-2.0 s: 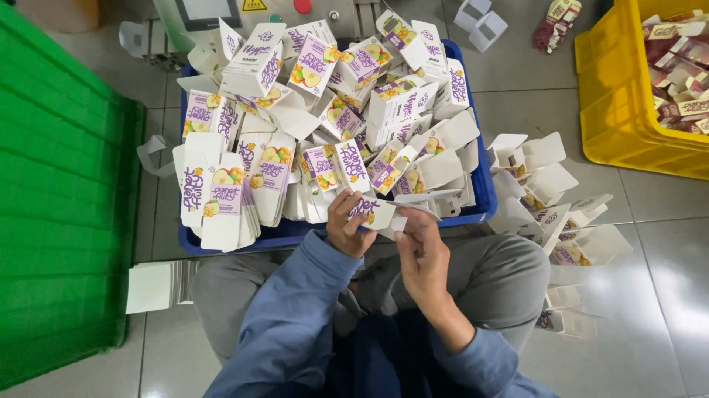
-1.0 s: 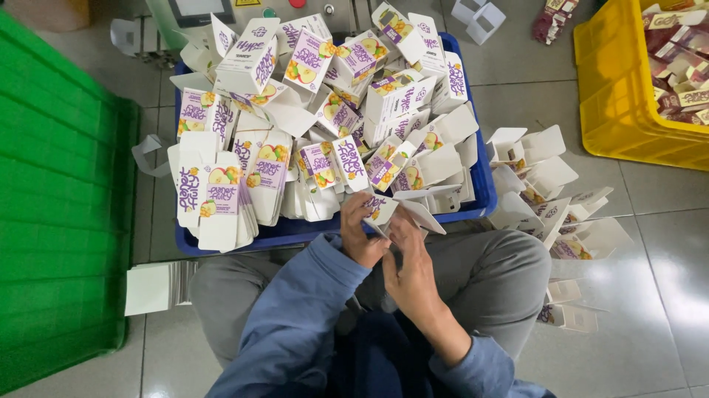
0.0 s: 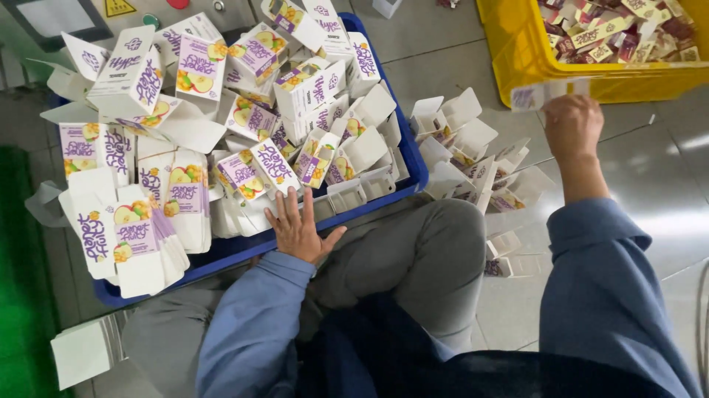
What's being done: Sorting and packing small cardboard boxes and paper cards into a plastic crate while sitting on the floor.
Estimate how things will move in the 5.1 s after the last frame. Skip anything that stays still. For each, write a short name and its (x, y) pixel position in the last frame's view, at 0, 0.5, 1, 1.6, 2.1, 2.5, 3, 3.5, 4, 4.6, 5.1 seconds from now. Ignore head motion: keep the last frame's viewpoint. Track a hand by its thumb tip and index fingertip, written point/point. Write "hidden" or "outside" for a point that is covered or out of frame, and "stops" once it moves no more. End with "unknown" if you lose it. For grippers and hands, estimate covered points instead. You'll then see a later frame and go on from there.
white and purple fruit-print box: (545, 95) (506, 145) (506, 166) (503, 167) (498, 164) (491, 161) (550, 75) (314, 123) (320, 148) stops
white and purple fruit-print box: (502, 168) (502, 168) hidden hidden (504, 181) (503, 186) (552, 114) (329, 152) (344, 172) stops
white and purple fruit-print box: (316, 158) (316, 158) (319, 160) (312, 162) (270, 167) (270, 166) (251, 174) (220, 184) (206, 255) (248, 322) (321, 262)
white and purple fruit-print box: (274, 167) (274, 167) (274, 167) (260, 162) (250, 148) (245, 155) (267, 198) (244, 204) (231, 283) (270, 344) hidden
white paper insert card: hidden hidden hidden hidden (296, 263) (296, 263) (296, 263) (296, 263) (296, 263) (305, 255) (447, 261)
left hand: (344, 226)/(306, 189) (348, 231)/(308, 195) (318, 177)/(305, 155) (314, 191)/(288, 159) (297, 184)/(251, 147) (282, 182)/(262, 150) (230, 156)/(213, 153) (224, 172)/(203, 162) (173, 243)/(166, 232) (255, 308)/(209, 294) (316, 278)/(300, 246)
right hand: (556, 107)/(547, 108) (506, 155)/(506, 153) (523, 173)/(498, 159) (511, 167)/(500, 162) (500, 159)/(498, 159) (498, 152)/(505, 159) (574, 90)/(578, 94) (353, 128)/(348, 133) (328, 185)/(318, 185) (320, 259)/(323, 264) (455, 289)/(455, 284)

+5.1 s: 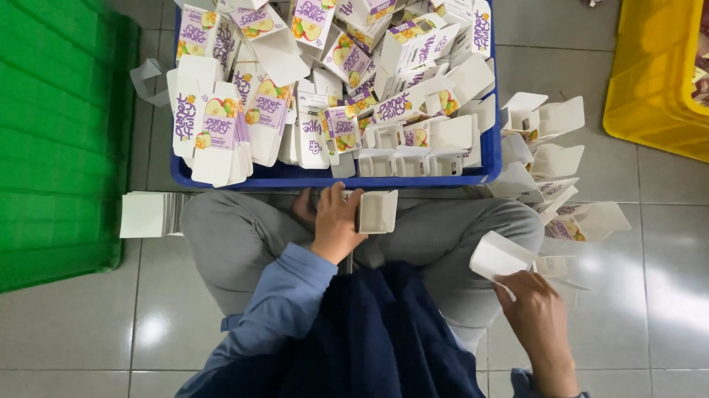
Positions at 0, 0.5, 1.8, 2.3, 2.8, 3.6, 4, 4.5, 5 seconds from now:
white and purple fruit-print box: (376, 211) (396, 215) (380, 174) (371, 188) (365, 167) (372, 180) (365, 184) (360, 181) (368, 182)
white paper insert card: (501, 258) (516, 266) (481, 268) (428, 204) (419, 193) (369, 184) hidden hidden hidden
left hand: (364, 225)/(361, 190) (384, 229)/(377, 189) (395, 205)/(359, 147) (387, 194)/(357, 165) (390, 197)/(352, 161) (383, 186)/(355, 168) (375, 175)/(355, 172) (367, 173)/(347, 168) (369, 176)/(348, 173)
right hand: (499, 287)/(501, 282) (515, 294)/(528, 284) (484, 288)/(487, 286) (447, 232)/(452, 228) (420, 210)/(442, 170) (373, 207)/(368, 171) (382, 179)/(376, 189) (377, 178)/(362, 183) (372, 192)/(376, 202)

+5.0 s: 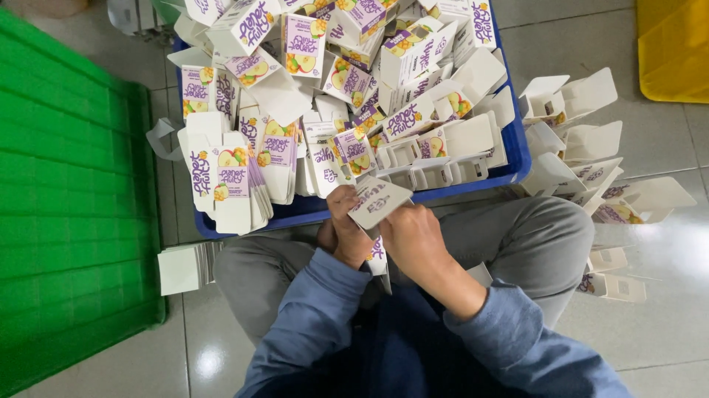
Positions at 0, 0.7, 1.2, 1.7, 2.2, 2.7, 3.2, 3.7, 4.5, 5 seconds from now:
white and purple fruit-print box: (379, 206) (478, 95) (452, 128) stops
white and purple fruit-print box: (378, 255) (378, 255) (373, 240) (409, 252) (415, 177) (430, 186) (430, 198) (431, 211) (432, 202) (436, 202)
white paper insert card: (480, 274) (480, 274) (480, 274) (523, 292) (570, 267) (549, 275) (570, 292) (571, 310) (549, 290) (518, 286)
left hand: (380, 200)/(358, 200) (376, 213)/(341, 190) (345, 254)/(374, 209) (375, 248)/(379, 222) (414, 200)/(395, 172) (414, 207)/(404, 170) (411, 214)/(402, 179) (406, 223)/(416, 193) (409, 220)/(413, 188) (418, 213)/(415, 184)
right hand: (385, 217)/(390, 225) (478, 133)/(487, 120) (508, 187)/(530, 173) (514, 277)/(518, 272) (546, 244)/(564, 210) (551, 265)/(538, 248) (537, 286)/(544, 248) (508, 262)/(502, 238) (470, 242)/(457, 215) (464, 222)/(460, 189)

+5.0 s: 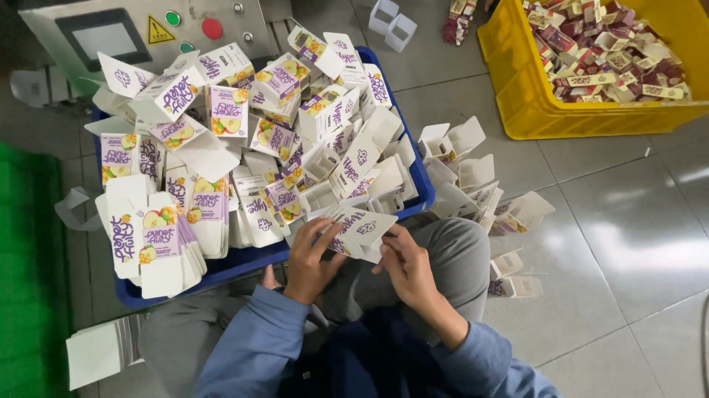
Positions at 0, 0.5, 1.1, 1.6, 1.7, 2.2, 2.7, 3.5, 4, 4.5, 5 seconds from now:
white and purple fruit-print box: (357, 232) (350, 229) (360, 232) (417, 152) (413, 123) (450, 111) (373, 134) (357, 130) stops
white and purple fruit-print box: (327, 114) (327, 114) (327, 114) (327, 114) (327, 114) (327, 114) (327, 114) (327, 114) (322, 123) (336, 154) (330, 238)
left hand: (349, 248)/(342, 223) (346, 250)/(339, 226) (341, 250)/(336, 226) (334, 239)/(302, 209) (320, 228)/(292, 205) (323, 225)/(297, 205) (320, 226)/(289, 206) (321, 224)/(283, 202) (322, 224)/(286, 204) (310, 199)/(263, 170) (348, 250)/(302, 220)
right hand: (388, 249)/(379, 221) (380, 240)/(376, 250) (365, 251)/(359, 258) (376, 181)/(387, 195) (384, 152)/(391, 153) (432, 140)/(442, 138) (388, 169)/(377, 157) (324, 124)/(347, 92) (337, 125)/(330, 112) (345, 137)/(326, 144) (376, 228)/(376, 199)

